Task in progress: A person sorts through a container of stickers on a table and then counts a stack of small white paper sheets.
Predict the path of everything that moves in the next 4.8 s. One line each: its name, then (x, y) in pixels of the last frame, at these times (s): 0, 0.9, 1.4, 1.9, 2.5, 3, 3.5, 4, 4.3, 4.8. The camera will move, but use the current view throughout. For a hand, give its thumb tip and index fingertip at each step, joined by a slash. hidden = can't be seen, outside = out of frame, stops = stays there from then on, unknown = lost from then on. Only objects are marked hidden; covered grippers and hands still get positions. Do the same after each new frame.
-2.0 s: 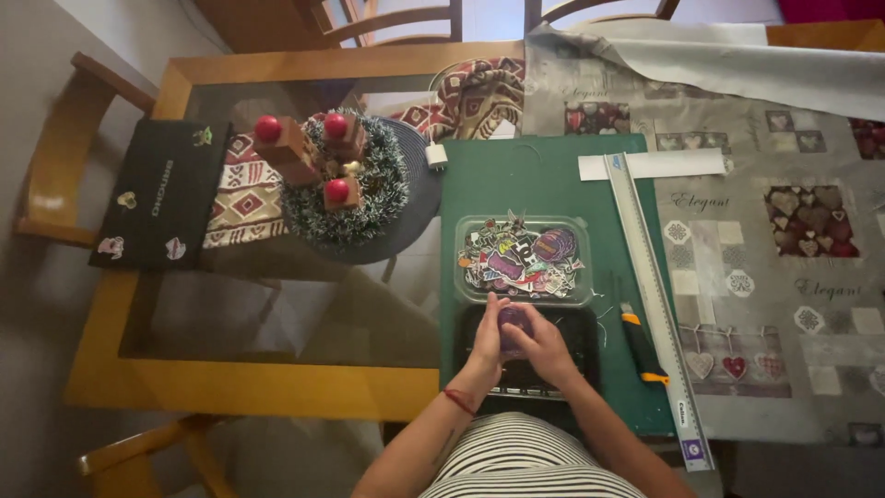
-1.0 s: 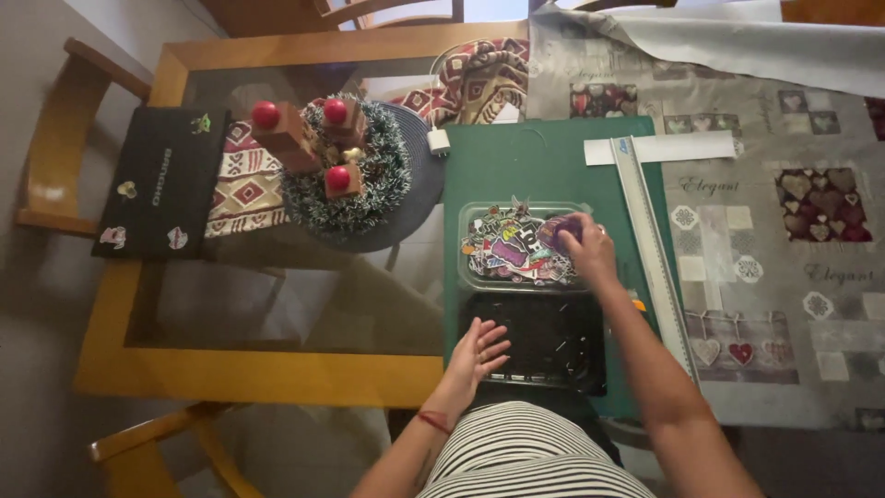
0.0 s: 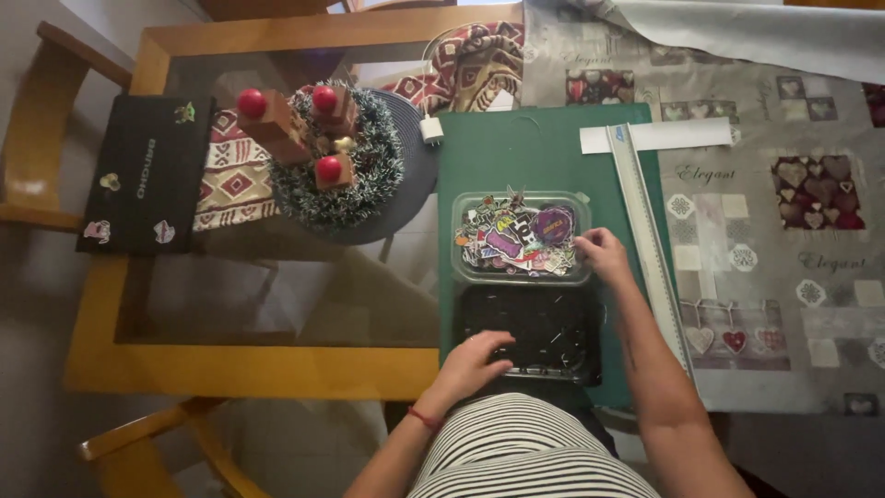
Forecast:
clear plastic container of stickers: (521, 238) (550, 209) (561, 333) (526, 350) stops
black plastic tray: (528, 333) (525, 278) (521, 245) stops
stack of small white paper sheets: hidden hidden (521, 193) (521, 193) (515, 192) (513, 178) (509, 178) (497, 192) (518, 154) (521, 228)
left hand: (510, 364)/(514, 341) (507, 315)/(509, 295) (486, 295)/(484, 267) (467, 298)/(478, 282) (458, 289)/(482, 277) (458, 288)/(480, 278) (460, 288)/(478, 278) (462, 289)/(480, 278) (460, 292)/(478, 279) (494, 237)/(502, 223)
right hand: (575, 239)/(581, 239) (619, 217)/(621, 217) (630, 332)/(631, 328) (587, 347)/(592, 350) (532, 193)/(541, 173) (531, 179)/(537, 173) (528, 176)/(537, 173) (515, 204)/(519, 203) (530, 154)/(534, 153) (525, 232)/(529, 216)

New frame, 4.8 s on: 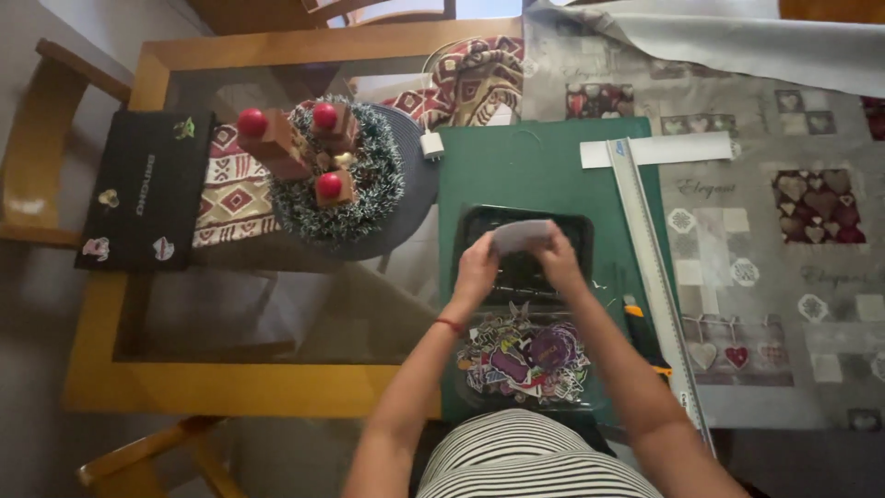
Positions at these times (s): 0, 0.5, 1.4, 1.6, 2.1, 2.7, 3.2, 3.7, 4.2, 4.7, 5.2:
stack of small white paper sheets: (521, 238) (521, 258) (506, 305) (514, 314) (491, 307) (502, 309) (498, 309) (501, 311) (492, 293) (505, 301) (509, 307)
left hand: (495, 248)/(503, 233) (503, 261)/(511, 253) (520, 310)/(526, 289) (525, 323)/(531, 304) (486, 296)/(497, 297) (505, 313)/(519, 305) (499, 305)/(504, 294) (503, 308)/(507, 295) (492, 292)/(502, 286) (506, 300)/(513, 289) (502, 298)/(522, 298)
right hand: (526, 242)/(529, 226) (533, 263)/(529, 247) (519, 308)/(525, 281) (517, 308)/(513, 295) (578, 281)/(575, 274) (506, 316)/(520, 293) (516, 310)/(514, 300) (519, 305)/(531, 308) (562, 282)/(565, 272) (520, 309)/(520, 288) (517, 311)/(511, 296)

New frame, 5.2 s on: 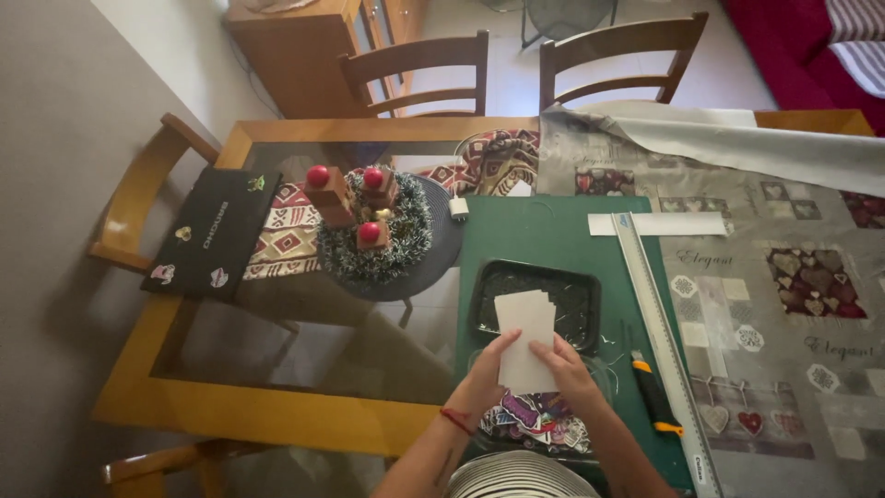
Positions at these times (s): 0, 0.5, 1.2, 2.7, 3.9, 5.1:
stack of small white paper sheets: (526, 339) (526, 339) (524, 340) (526, 353) (529, 363) (524, 351)
left hand: (520, 328)/(538, 333) (523, 336)/(528, 333) (533, 344)/(517, 337) (523, 333)/(539, 334) (538, 357)/(542, 350) (527, 347)/(520, 332)
right hand: (532, 343)/(527, 334) (539, 336)/(544, 326) (534, 336)/(546, 345) (538, 353)/(524, 343) (534, 347)/(532, 348) (539, 339)/(531, 341)

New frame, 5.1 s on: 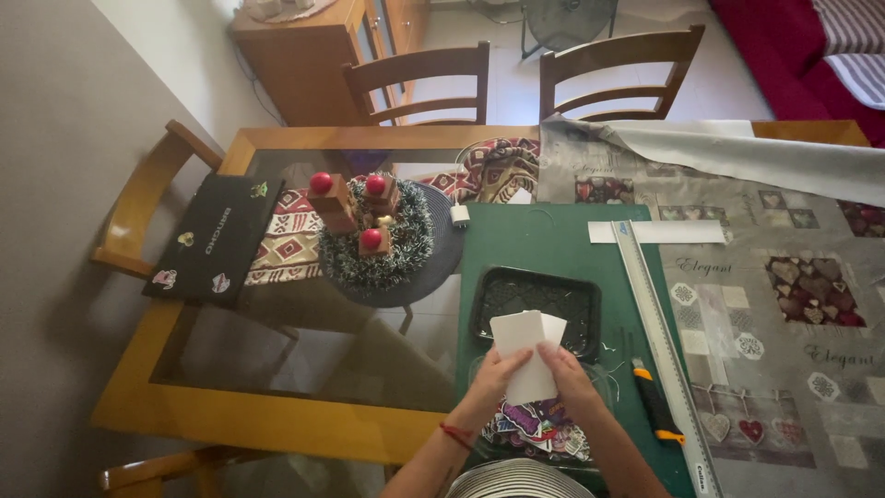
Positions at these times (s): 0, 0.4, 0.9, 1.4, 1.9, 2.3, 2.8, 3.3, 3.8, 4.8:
left hand: (529, 351)/(522, 337) (518, 344)/(529, 342) (520, 343)/(529, 341) (515, 339)/(518, 341) (522, 348)/(536, 341) (523, 341)/(529, 336) (511, 344)/(531, 342) (533, 343)/(534, 334) (534, 344)/(543, 345) (524, 340)/(528, 340)
right hand: (541, 344)/(532, 346) (518, 369)/(523, 348) (539, 347)/(540, 342) (559, 339)/(554, 332) (529, 363)/(525, 366) (534, 349)/(550, 348) (594, 332)/(593, 333) (538, 363)/(538, 344) (551, 348)/(551, 369) (564, 347)/(553, 340)

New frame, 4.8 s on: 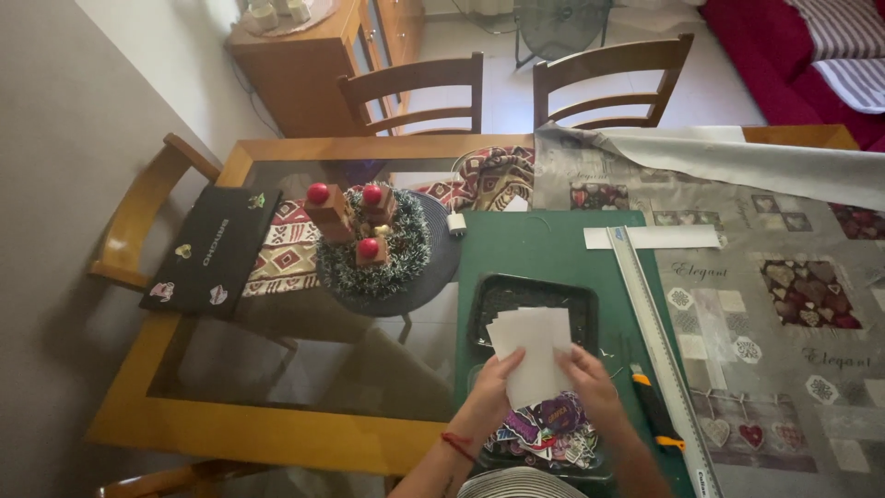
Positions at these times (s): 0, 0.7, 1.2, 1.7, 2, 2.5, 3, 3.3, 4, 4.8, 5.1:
left hand: (521, 346)/(525, 346) (525, 347)/(535, 341) (516, 347)/(533, 340) (534, 355)/(518, 330) (529, 348)/(546, 348) (519, 350)/(523, 348) (528, 352)/(528, 341) (526, 352)/(529, 346) (517, 348)/(527, 341) (526, 348)/(541, 345) (528, 353)/(537, 349)
right hand: (560, 352)/(550, 346) (535, 359)/(555, 360) (590, 337)/(586, 345) (541, 370)/(535, 353) (541, 357)/(559, 364) (596, 335)/(588, 340) (555, 357)/(561, 349) (538, 368)/(532, 352) (599, 336)/(595, 346) (534, 363)/(561, 349) (561, 351)/(559, 344)

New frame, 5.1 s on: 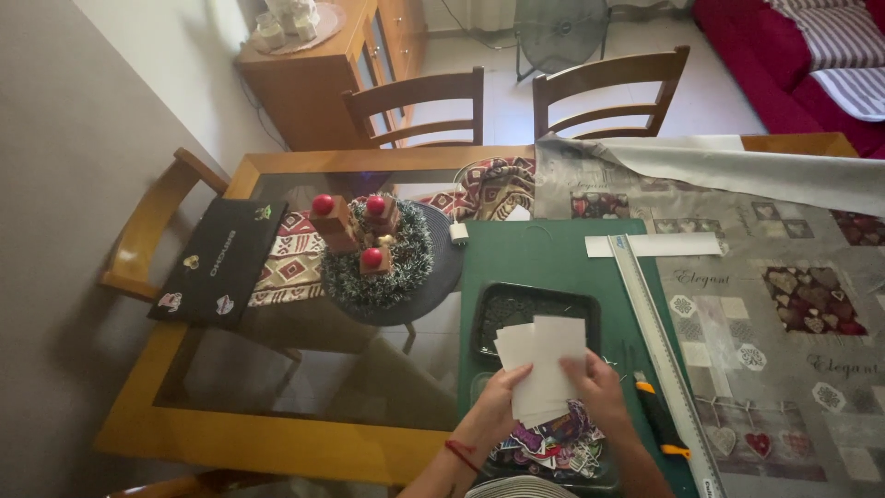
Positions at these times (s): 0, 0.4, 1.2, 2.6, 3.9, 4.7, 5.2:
right hand: (563, 359)/(561, 353) (561, 364)/(560, 358) (556, 360)/(559, 350) (546, 369)/(549, 359) (539, 374)/(562, 379) (554, 371)/(548, 369) (535, 382)/(537, 374)

